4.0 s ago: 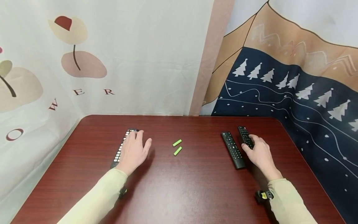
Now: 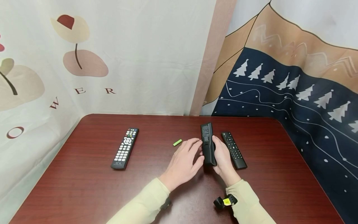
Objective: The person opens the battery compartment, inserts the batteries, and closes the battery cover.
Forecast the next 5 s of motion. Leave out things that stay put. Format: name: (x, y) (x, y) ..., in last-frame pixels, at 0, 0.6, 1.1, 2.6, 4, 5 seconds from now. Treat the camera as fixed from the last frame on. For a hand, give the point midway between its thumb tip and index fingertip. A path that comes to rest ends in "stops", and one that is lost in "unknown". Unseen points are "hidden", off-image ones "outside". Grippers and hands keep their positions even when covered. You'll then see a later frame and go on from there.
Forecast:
black battery cover: hidden (209, 154) (208, 154) (203, 152) (189, 153) (173, 151)
left hand: (197, 149) (203, 153) (205, 155) (198, 151) (182, 147) (167, 145)

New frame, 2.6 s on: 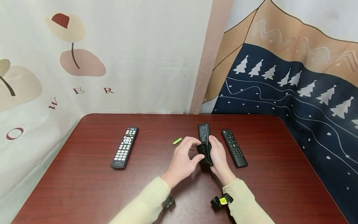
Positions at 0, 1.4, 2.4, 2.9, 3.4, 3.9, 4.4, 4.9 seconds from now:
black battery cover: (202, 151) (189, 152) (173, 150) (167, 151) (164, 151) (161, 152) stops
left hand: (198, 150) (182, 146) (167, 144) (162, 144) (159, 144) (157, 145) stops

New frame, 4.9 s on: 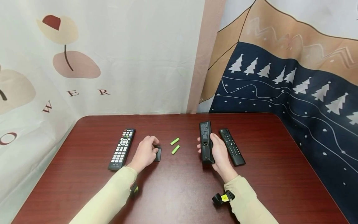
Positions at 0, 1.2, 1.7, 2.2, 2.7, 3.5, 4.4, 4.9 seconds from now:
green battery: (175, 149) (175, 149) (175, 149) (176, 150) (176, 150) (183, 151) (191, 153) (197, 154)
left hand: (153, 147) (168, 150) (171, 151) (173, 151) (173, 152) (180, 152) (189, 154) (194, 156)

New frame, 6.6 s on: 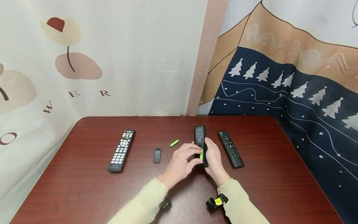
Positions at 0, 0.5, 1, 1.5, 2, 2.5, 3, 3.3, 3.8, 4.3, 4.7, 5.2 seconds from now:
left hand: (198, 158) (196, 158) (196, 158) (196, 157) (196, 159) (187, 153) (182, 148) (180, 147) (176, 144) (174, 143) (173, 144) (175, 147)

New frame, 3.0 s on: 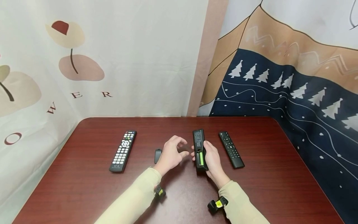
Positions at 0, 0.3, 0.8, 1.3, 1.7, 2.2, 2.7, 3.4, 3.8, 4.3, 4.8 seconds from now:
green battery: (175, 144) (175, 144) (175, 144) (177, 143) (177, 143) (179, 146) (179, 146) (181, 146) (184, 145) (187, 144) (190, 144)
left hand: (183, 149) (180, 147) (177, 144) (175, 144) (174, 145) (175, 148) (176, 148) (179, 147) (180, 146) (183, 144) (187, 145)

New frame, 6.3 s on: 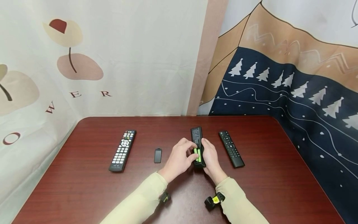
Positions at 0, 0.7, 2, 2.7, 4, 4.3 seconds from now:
left hand: (193, 152) (196, 156) (196, 155) (194, 156) (175, 151) (171, 151)

